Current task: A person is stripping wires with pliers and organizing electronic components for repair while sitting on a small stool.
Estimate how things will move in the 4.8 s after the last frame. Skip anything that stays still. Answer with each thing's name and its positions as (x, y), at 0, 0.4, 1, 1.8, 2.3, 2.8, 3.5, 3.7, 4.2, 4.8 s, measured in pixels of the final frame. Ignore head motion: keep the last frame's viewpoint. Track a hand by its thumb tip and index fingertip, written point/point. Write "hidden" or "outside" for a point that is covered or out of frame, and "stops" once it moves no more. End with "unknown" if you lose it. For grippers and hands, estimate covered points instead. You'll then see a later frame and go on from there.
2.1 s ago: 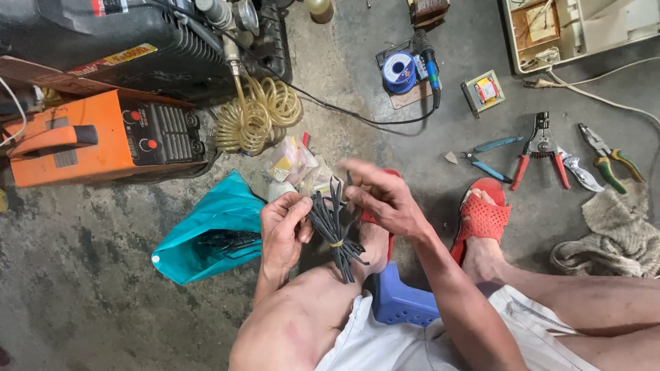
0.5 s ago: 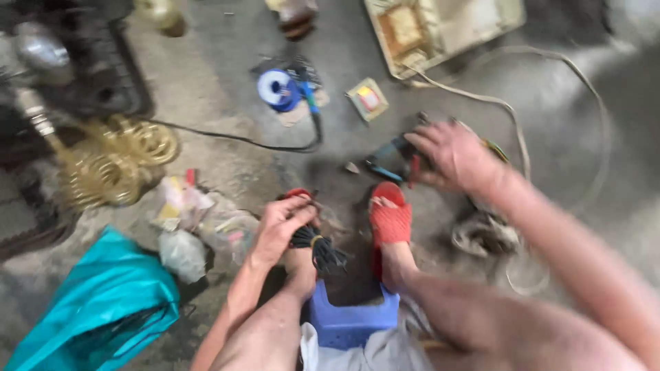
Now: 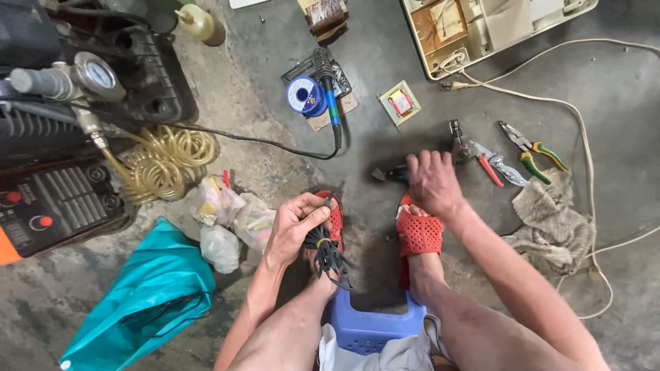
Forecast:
bundle of black heat-shrink tubing: (325, 247) (321, 256) (325, 256) (329, 260) (344, 242) (339, 240) (340, 243) (337, 239) (339, 229) (327, 253)
blue-handled cutters: (398, 173) (414, 190) (351, 207) (349, 214) (351, 212) (349, 211) (352, 214) (349, 212) (357, 206) (350, 219)
left hand: (329, 210)/(333, 207) (323, 217)/(328, 213) (321, 214)/(326, 210) (328, 223)/(330, 216) (335, 210)/(340, 208) (332, 210)/(336, 205) (334, 213)/(339, 211) (332, 217)/(338, 214) (325, 210)/(325, 192) (328, 221)/(321, 210)
right hand: (414, 185)/(415, 162) (402, 207)/(414, 169) (349, 217)/(339, 185) (340, 226)/(344, 209) (339, 219)/(355, 220) (342, 221)/(347, 210) (344, 223)/(359, 216) (346, 222)/(361, 216) (346, 215)/(353, 199) (342, 231)/(342, 205)

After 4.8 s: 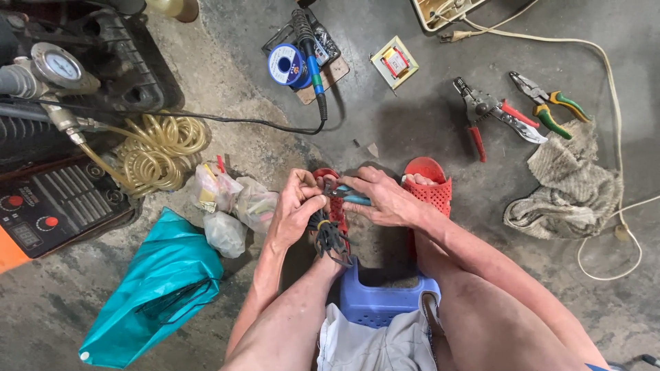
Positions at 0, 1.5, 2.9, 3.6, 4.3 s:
bundle of black heat-shrink tubing: (327, 232) (327, 239) (214, 223) (175, 224) (180, 222)
blue-handled cutters: (350, 195) (347, 203) (362, 175) (408, 173) (477, 149)
left hand: (326, 199)/(318, 188) (324, 206)/(320, 193) (183, 235)/(184, 222) (209, 218)/(199, 214) (326, 157)/(326, 153)
right hand: (341, 208)/(340, 181) (341, 216)/(353, 202) (361, 186)/(368, 158) (407, 184)/(410, 159) (422, 156)/(419, 142)

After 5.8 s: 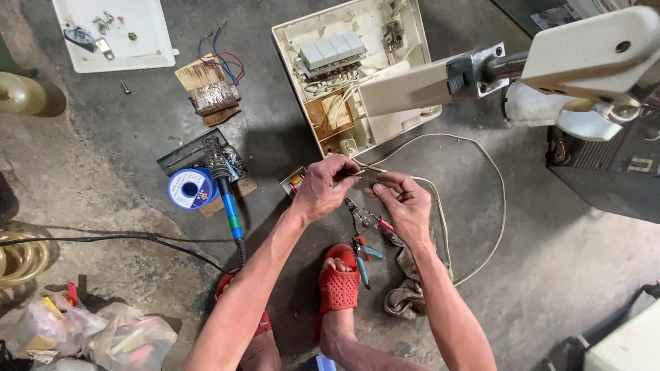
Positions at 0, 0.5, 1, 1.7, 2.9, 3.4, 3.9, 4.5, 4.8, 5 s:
short black heat-shrink piece: (369, 180) (365, 181) (362, 180) (364, 181) (357, 181) (355, 180) (358, 182) stops
left hand: (358, 177)/(358, 173) (355, 179)/(354, 175) (353, 179)/(355, 175) (354, 176)/(354, 171) (353, 177)/(354, 173) (351, 176)/(356, 171) (352, 179)/(359, 172) (336, 164)/(341, 160) (333, 158)/(338, 154) (329, 151)/(331, 148)
right hand: (375, 189)/(379, 175) (369, 185)/(371, 173) (365, 181)/(362, 175) (370, 186)/(369, 180) (361, 187)/(363, 179) (357, 185)/(359, 179) (362, 185)/(362, 179) (364, 185)/(363, 183) (364, 190)/(363, 189) (368, 187)/(368, 186)

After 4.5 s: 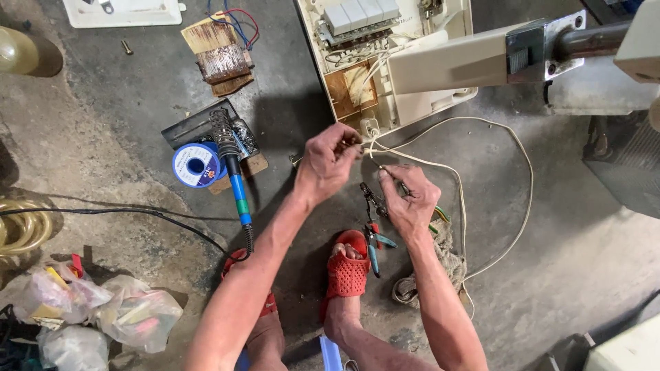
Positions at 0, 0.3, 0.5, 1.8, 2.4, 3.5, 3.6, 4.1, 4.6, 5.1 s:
white power cord: (452, 170) (453, 169) (453, 169) (452, 170) (448, 171) (449, 174) (451, 171) (413, 156) (458, 178) (454, 173)
short black heat-shrink piece: hidden hidden hidden hidden hidden (385, 178) (402, 178) (410, 144) (386, 143) (382, 142)
left hand: (356, 147)/(361, 143) (352, 140)/(358, 136) (348, 132)/(351, 129) (372, 143)/(370, 149) (236, 240)/(237, 234) (340, 145)/(340, 129) (350, 139)/(353, 131) (384, 139)/(387, 130) (387, 141)/(390, 136) (381, 143)/(384, 145)
right hand: (384, 172)/(383, 170) (383, 176)/(382, 176) (387, 174)/(388, 173) (369, 185)/(367, 189) (304, 244)/(302, 237) (388, 198)/(396, 183) (403, 183)/(410, 172) (411, 146)/(424, 133) (388, 148)/(392, 138) (383, 148)/(383, 143)

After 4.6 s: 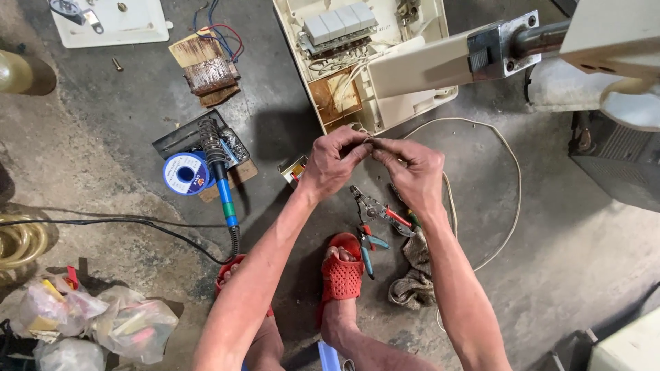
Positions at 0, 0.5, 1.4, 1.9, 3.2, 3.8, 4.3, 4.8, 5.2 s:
left hand: (373, 144)/(375, 139) (367, 146)/(370, 148) (369, 150)/(373, 143) (371, 152)/(375, 145) (372, 153)/(372, 150) (367, 155)/(368, 156) (368, 153)/(371, 152) (374, 159)/(377, 155) (377, 160)/(373, 156)
right hand: (374, 151)/(376, 141) (369, 151)/(369, 146) (385, 153)/(388, 144) (386, 152)/(389, 145) (372, 159)/(379, 146) (369, 160)/(373, 151) (381, 156)/(398, 134) (383, 154)/(400, 143) (383, 155)/(401, 140)

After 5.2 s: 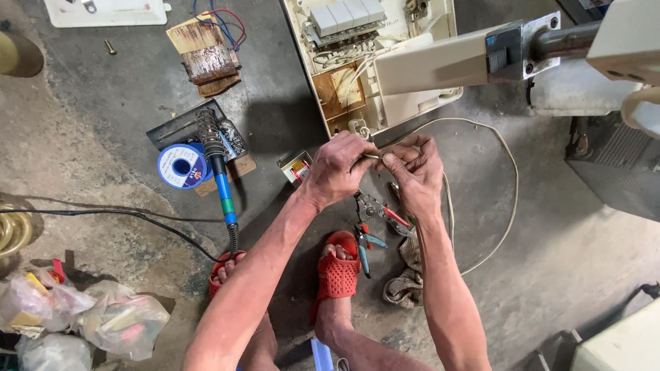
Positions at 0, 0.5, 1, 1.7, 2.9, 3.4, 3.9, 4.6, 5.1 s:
white power cord: (444, 175) (445, 176) (443, 175) (449, 205) (444, 177) (448, 197) (448, 197) (447, 194) (443, 180)
right hand: (386, 154)/(405, 140) (377, 165)/(406, 141) (384, 156)/(402, 138) (396, 156)/(418, 139) (377, 158)/(379, 151) (387, 156)/(389, 150) (387, 157)/(387, 154) (385, 159)/(385, 156) (381, 160)/(381, 156)

